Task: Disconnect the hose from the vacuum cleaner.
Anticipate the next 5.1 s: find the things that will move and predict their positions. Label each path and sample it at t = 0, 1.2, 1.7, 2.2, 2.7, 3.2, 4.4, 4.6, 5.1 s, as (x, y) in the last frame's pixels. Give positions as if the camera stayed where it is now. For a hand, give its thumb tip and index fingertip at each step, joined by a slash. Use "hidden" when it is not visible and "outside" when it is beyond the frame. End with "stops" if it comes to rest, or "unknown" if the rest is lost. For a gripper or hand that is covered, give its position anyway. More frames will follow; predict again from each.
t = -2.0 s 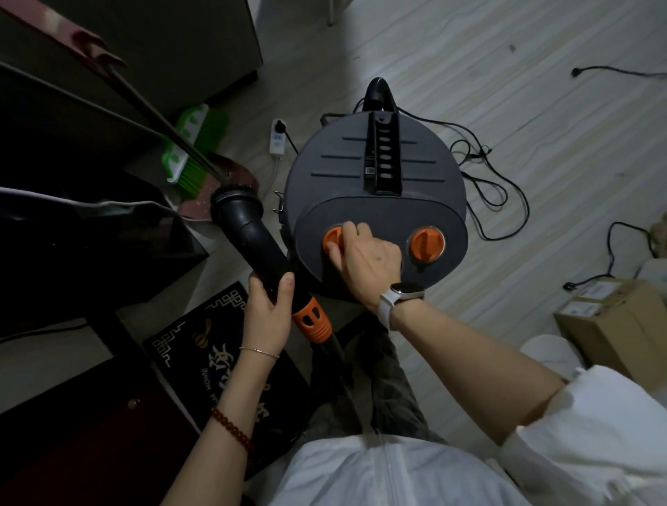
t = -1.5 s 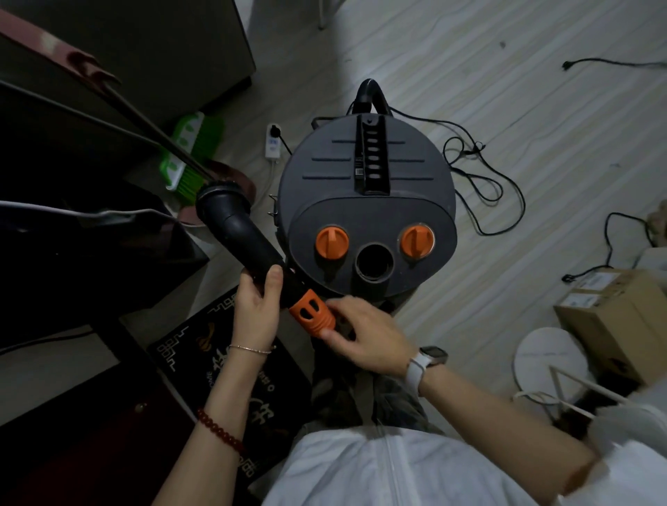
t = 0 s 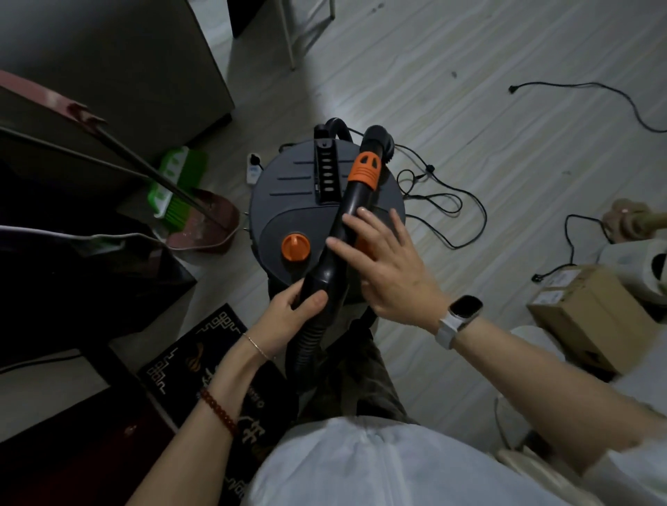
black ribbed vacuum hose: (328, 273) (297, 153) (338, 102) (341, 123) (336, 126) (332, 138) (324, 135) stops
left hand: (326, 296)/(332, 283) (245, 191)/(224, 172) (292, 120)/(277, 106) (320, 121)/(312, 114) (326, 120)/(324, 109) (328, 131)/(320, 121) (467, 131)/(445, 119) (453, 98)/(429, 89) (419, 37)/(390, 36)
right hand: (362, 275)/(330, 234) (381, 196)/(389, 157) (408, 129)/(405, 91) (392, 149)/(392, 137) (350, 127)/(348, 129) (342, 136)/(342, 131) (504, 132)/(494, 128) (490, 98)/(478, 96) (450, 26)/(433, 29)

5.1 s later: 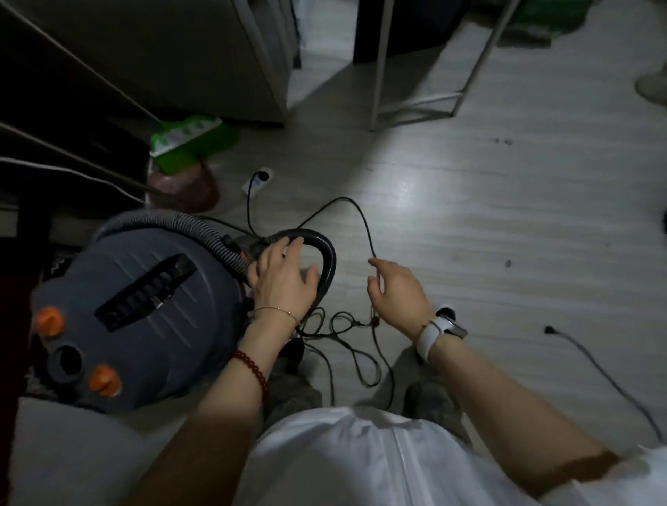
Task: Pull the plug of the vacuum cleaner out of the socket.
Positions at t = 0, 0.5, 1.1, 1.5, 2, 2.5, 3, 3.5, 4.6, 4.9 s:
black power cord with plug: (354, 318) (354, 318) (354, 318) (354, 318) (253, 236) (252, 236) (251, 235) (246, 185) (251, 148) (287, 243)
left hand: (312, 261)/(297, 232) (339, 219)/(311, 208) (260, 144)/(248, 155) (257, 175)/(248, 180) (257, 182)/(259, 185) (262, 184)/(266, 189) (251, 179)/(257, 187) (238, 166)/(230, 162) (328, 122)/(341, 93) (342, 144)/(326, 166)
right hand: (370, 274)/(370, 255) (378, 192)/(366, 176) (290, 133)/(279, 129) (268, 172)/(257, 169) (269, 178)/(268, 180) (270, 181)/(258, 182) (271, 184)/(261, 184) (281, 175)/(259, 167) outside (340, 142)/(290, 160)

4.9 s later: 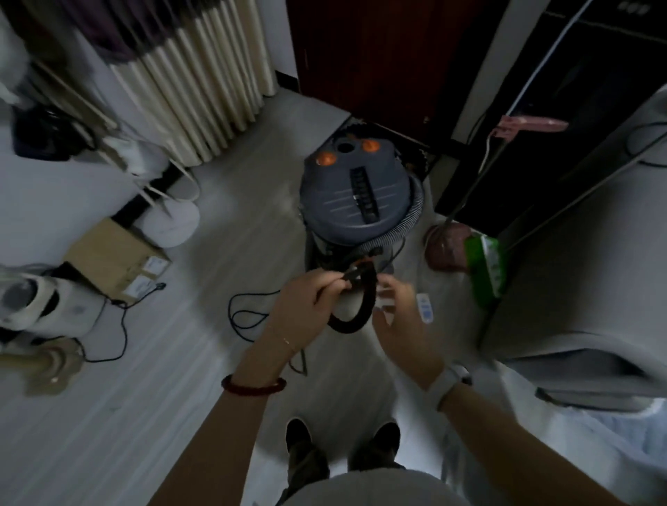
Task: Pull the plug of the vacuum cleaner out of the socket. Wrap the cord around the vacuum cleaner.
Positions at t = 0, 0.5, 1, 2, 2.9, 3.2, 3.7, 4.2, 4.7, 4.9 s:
black power cord with plug: (349, 276) (35, 272) (114, 202) outside outside outside outside outside outside outside
left hand: (345, 274)/(350, 277) (222, 297)/(217, 313) (186, 285)/(202, 289) (207, 96)/(201, 101) (169, 3)/outside (259, 150)/(262, 157) (211, 38)/(228, 37) (218, 102)/(224, 107) (269, 155)/(270, 164) (254, 179)/(246, 182)
right hand: (374, 308)/(372, 274) (284, 244)/(302, 243) (312, 247)/(312, 250) (248, 58)/(242, 67) (229, 95)/(219, 97) outside/(275, 5) (257, 116)/(253, 124) (268, 126)/(263, 121) (313, 84)/(307, 75) (351, 64)/(341, 67)

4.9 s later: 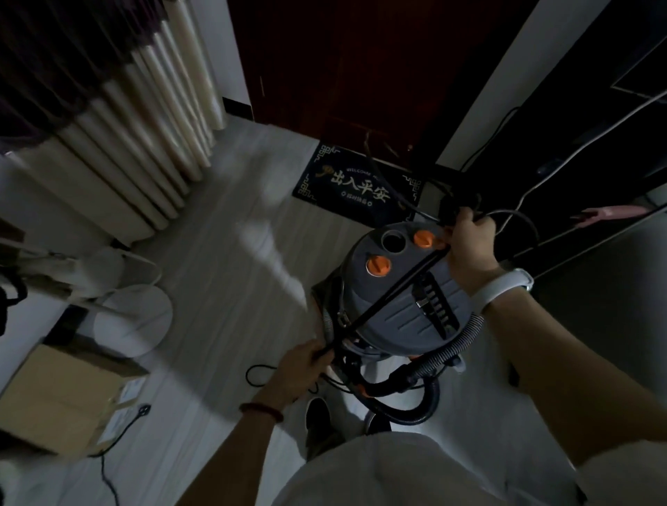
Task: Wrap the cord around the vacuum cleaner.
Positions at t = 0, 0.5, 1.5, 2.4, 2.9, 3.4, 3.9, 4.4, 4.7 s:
black power cord with plug: (396, 290) (401, 298) (444, 283) (426, 294) (456, 247) (517, 226) (487, 262) (482, 293) (487, 281)
left hand: (334, 352)/(329, 364) (331, 260)/(338, 266) (375, 281)/(367, 268) (383, 289)/(375, 283) (372, 258)/(360, 277) (446, 174)/(438, 172) (455, 213)/(451, 211) (469, 248)/(465, 230) (448, 227)/(460, 225)
right hand: (467, 205)/(462, 216) (423, 279)/(423, 284) (442, 279)/(439, 289) (410, 288)/(411, 298) (503, 257)/(501, 256) (518, 234)/(517, 248) (491, 283)/(500, 284) (484, 319)/(487, 313) (493, 301)/(501, 295)

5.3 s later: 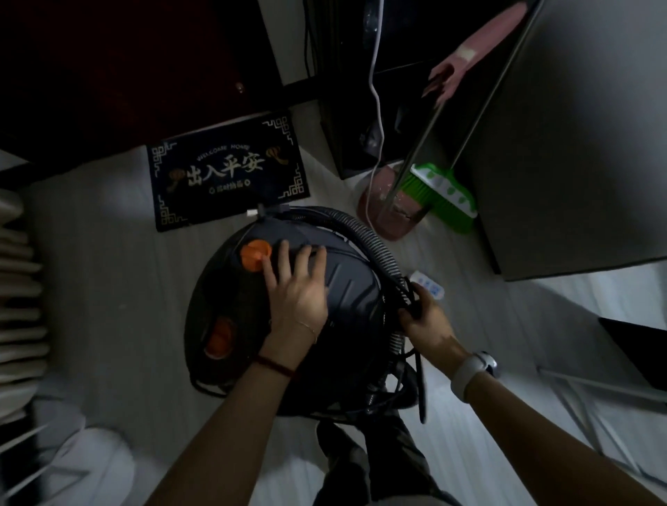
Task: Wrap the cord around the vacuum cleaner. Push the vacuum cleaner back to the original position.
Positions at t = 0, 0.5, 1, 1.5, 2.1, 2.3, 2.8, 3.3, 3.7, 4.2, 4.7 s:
gray canister vacuum cleaner: (292, 313) (292, 313) (292, 313) (292, 313) (292, 313) (292, 313) (290, 313) (291, 311) (291, 306) (290, 306) (302, 353)
black power cord with plug: (396, 284) (366, 238) (322, 221) (326, 302) (272, 384) (255, 383) (297, 380) (308, 366) (290, 390) (278, 394) (294, 472)
left hand: (321, 287)/(317, 248) (290, 310)/(288, 292) (208, 314)/(200, 304) (251, 347)/(251, 335) (180, 438)/(192, 421) (141, 431)/(151, 412) (183, 356)/(184, 333) (283, 402)/(297, 382) (273, 441)/(280, 416) (242, 362)/(221, 340) (246, 450)/(231, 423)
right hand: (401, 308)/(407, 281) (393, 264)/(391, 255) (361, 232)/(357, 218) (399, 332)/(384, 306) (341, 410)/(349, 368) (296, 430)/(298, 401) (264, 320)/(274, 314) (324, 313)/(321, 294) (327, 343)/(323, 328) (286, 354)/(297, 303) (305, 440)/(301, 372)

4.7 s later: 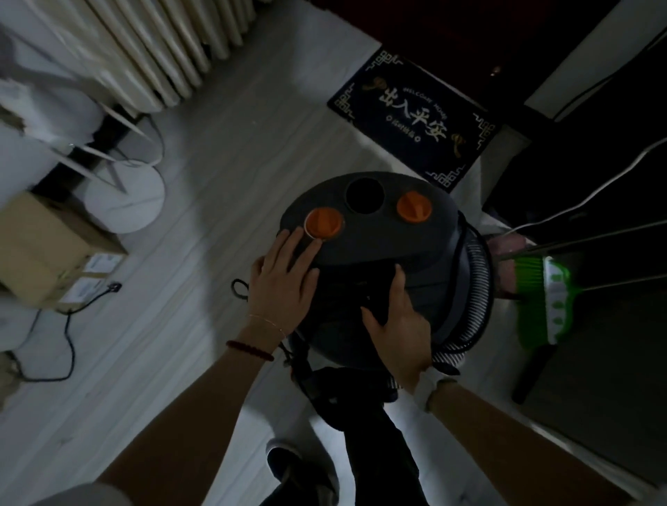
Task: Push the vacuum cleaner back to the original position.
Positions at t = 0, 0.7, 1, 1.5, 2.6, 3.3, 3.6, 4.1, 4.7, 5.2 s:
gray canister vacuum cleaner: (370, 266) (193, 371) (110, 455) outside outside outside outside outside outside outside
black power cord with plug: (323, 313) (154, 488) outside outside outside outside outside outside outside outside
left hand: (316, 261)/(315, 238) (100, 470)/(81, 445) outside outside outside outside outside outside outside outside
right hand: (358, 302)/(394, 263) (163, 454)/(152, 389) outside/(21, 499) outside outside outside outside outside outside outside

